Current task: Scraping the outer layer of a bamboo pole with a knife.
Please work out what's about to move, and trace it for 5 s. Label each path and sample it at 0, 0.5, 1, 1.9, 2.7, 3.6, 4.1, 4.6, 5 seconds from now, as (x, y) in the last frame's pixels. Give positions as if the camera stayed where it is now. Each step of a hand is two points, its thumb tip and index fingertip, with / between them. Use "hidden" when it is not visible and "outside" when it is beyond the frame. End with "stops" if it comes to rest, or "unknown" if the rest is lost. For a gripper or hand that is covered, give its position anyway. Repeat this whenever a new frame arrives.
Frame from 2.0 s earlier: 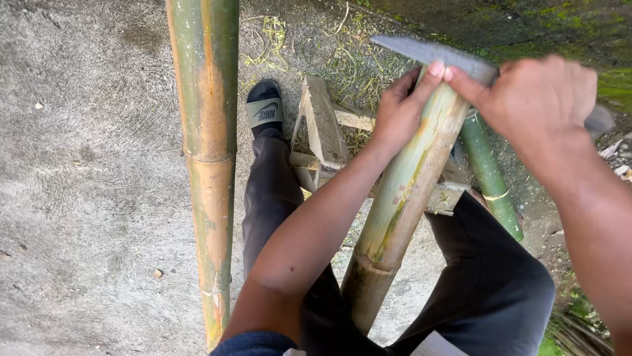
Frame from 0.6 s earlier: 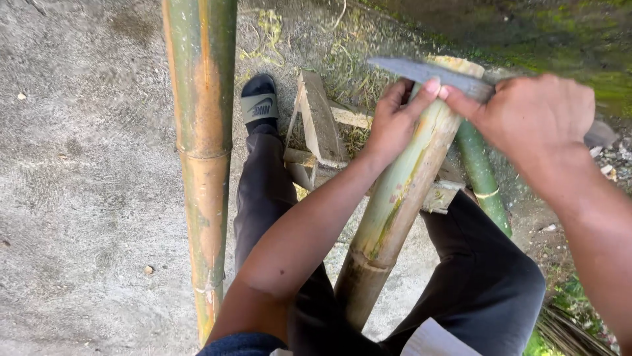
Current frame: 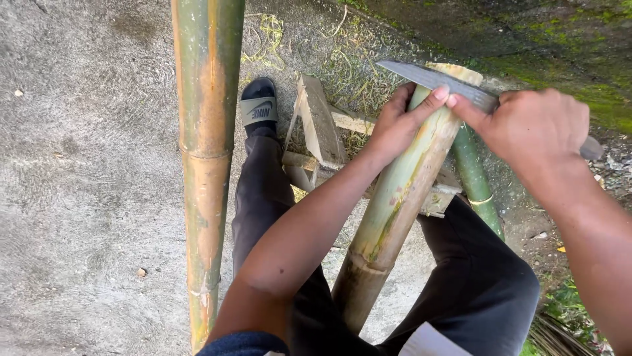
large steel knife: (476, 97) (482, 84) (487, 93) (486, 96) (483, 97) (486, 75) (483, 83) (484, 80) (482, 90)
left hand: (441, 92)/(431, 89) (443, 81)/(437, 89) (429, 88)/(432, 88) (421, 83)/(434, 90) (420, 81)/(431, 94) (418, 64)/(441, 92) (417, 72)/(437, 95) (421, 68)/(444, 94) (421, 73)/(437, 90)
right hand: (454, 111)/(510, 125) (459, 100)/(514, 119) (463, 111)/(524, 123) (456, 111)/(516, 120) (457, 108)/(513, 121) (453, 87)/(521, 100) (453, 93)/(521, 104) (453, 92)/(514, 106) (452, 98)/(508, 117)

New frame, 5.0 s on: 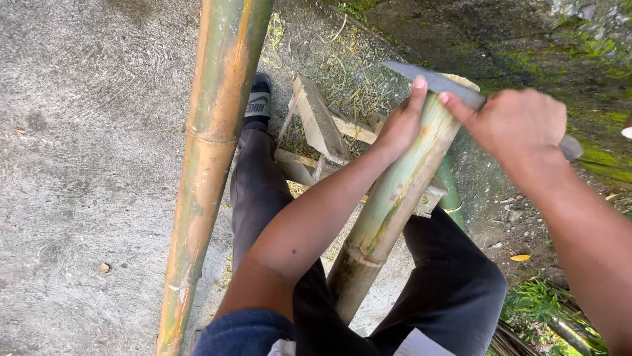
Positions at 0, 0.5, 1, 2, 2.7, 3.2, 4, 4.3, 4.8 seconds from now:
large steel knife: (472, 99) (474, 91) (476, 90) (475, 103) (471, 91) (484, 64) (489, 128) (490, 131) (464, 134)
pale scraped bamboo pole: (395, 198) (395, 198) (397, 200) (395, 200) (391, 200) (394, 198) (402, 192) (387, 199) (417, 196)
left hand: (420, 80)/(428, 99) (421, 76)/(431, 108) (418, 77)/(432, 111) (416, 87)/(429, 116) (412, 78)/(430, 107) (424, 75)/(427, 92) (449, 99)/(410, 73) (412, 84)/(393, 84) (448, 151)/(413, 95)
right hand: (447, 103)/(491, 124) (451, 98)/(498, 118) (449, 96)/(505, 110) (443, 108)/(499, 120) (443, 95)/(497, 113) (470, 74)/(508, 106) (474, 140)/(470, 159) (478, 142)/(471, 162) (454, 154)/(471, 154)

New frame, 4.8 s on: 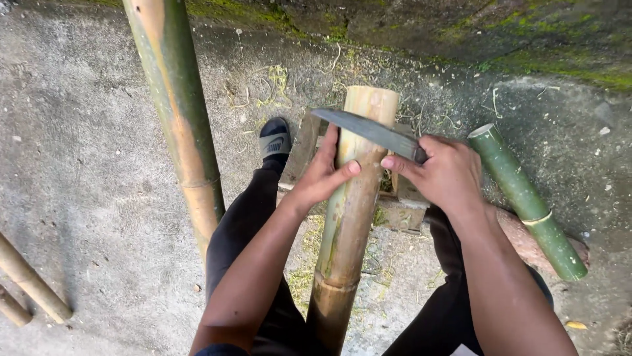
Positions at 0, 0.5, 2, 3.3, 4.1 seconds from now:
large steel knife: (395, 141) (382, 160) (384, 145) (373, 160) (374, 144)
pale scraped bamboo pole: (349, 216) (351, 209) (342, 206) (339, 205) (339, 202)
left hand: (359, 166)/(338, 114) (357, 173)/(340, 114) (373, 152)/(338, 108) (367, 176)/(315, 107) (369, 154)/(320, 94)
right hand: (381, 167)/(419, 160) (367, 178)/(413, 173) (373, 159)/(409, 166) (365, 175)/(404, 169) (370, 156)/(394, 154)

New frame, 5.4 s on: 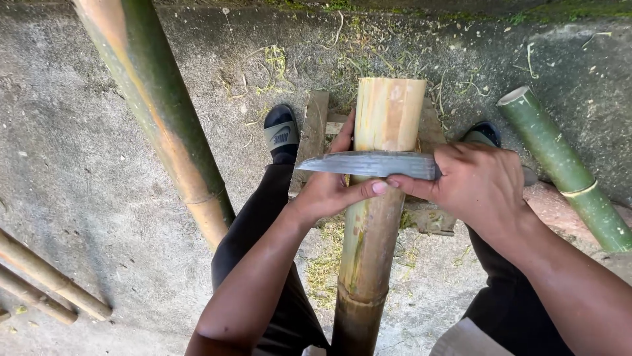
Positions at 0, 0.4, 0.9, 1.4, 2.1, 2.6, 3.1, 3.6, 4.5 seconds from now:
large steel knife: (411, 165) (415, 169) (417, 167) (419, 159) (416, 139) (421, 69) (417, 164) (421, 164) (419, 143)
left hand: (385, 189)/(352, 111) (389, 192)/(354, 108) (390, 189)/(355, 108) (389, 181)/(351, 110) (386, 155)/(354, 106) (383, 78)/(380, 82) (384, 187)/(352, 113) (392, 184)/(360, 109) (388, 159)/(359, 113)
right hand: (393, 185)/(442, 172) (399, 192)/(452, 183) (397, 188)/(453, 183) (397, 186)/(456, 178) (400, 166)/(457, 163) (404, 100)/(471, 108) (402, 184)/(453, 185) (400, 185)/(456, 183) (401, 168)/(464, 171)

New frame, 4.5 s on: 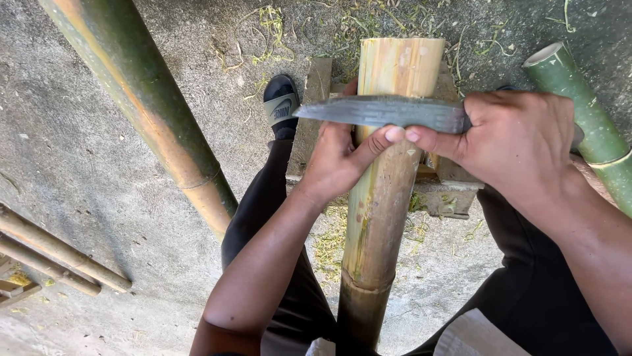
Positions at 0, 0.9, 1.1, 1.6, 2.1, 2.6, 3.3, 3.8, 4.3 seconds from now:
large steel knife: (434, 115) (434, 130) (435, 138) (444, 141) (444, 139) (444, 113) (455, 45) (444, 129) (452, 59)
left hand: (399, 135)/(364, 83) (395, 152)/(360, 74) (402, 158)/(357, 78) (407, 161)/(371, 74) (407, 160)/(368, 75) (403, 128)/(373, 66) (389, 54)/(375, 31) (404, 144)/(366, 71) (402, 67)/(389, 55)
right hand: (413, 146)/(486, 147) (406, 155)/(478, 156) (411, 164)/(476, 158) (416, 164)/(486, 166) (415, 164)/(488, 166) (419, 139)/(493, 150) (438, 85)/(503, 85) (419, 152)/(487, 158) (432, 89)/(510, 106)

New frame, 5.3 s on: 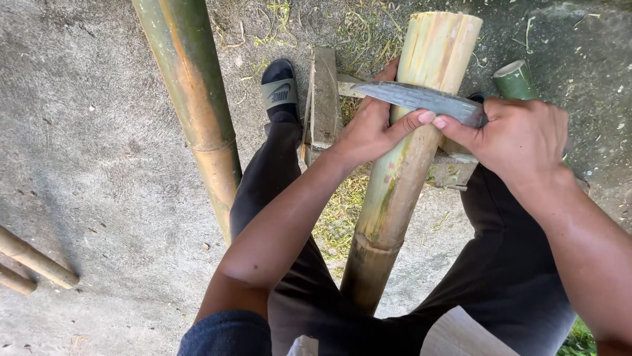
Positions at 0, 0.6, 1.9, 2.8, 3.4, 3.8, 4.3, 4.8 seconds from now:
large steel knife: (458, 109) (458, 102) (448, 108) (451, 91) (459, 75) (449, 105) (450, 82) (447, 103)
left hand: (430, 120)/(397, 60) (427, 110)/(398, 55) (418, 122)/(385, 50) (415, 98)/(388, 51) (419, 88)/(392, 41) (416, 117)/(387, 47) (414, 90)/(391, 44) (416, 114)/(394, 48)
right hand: (438, 129)/(496, 137) (437, 121)/(497, 135) (427, 126)/(486, 134) (426, 114)/(490, 118) (440, 97)/(502, 105) (426, 127)/(489, 134) (425, 107)/(491, 111) (420, 125)/(484, 130)

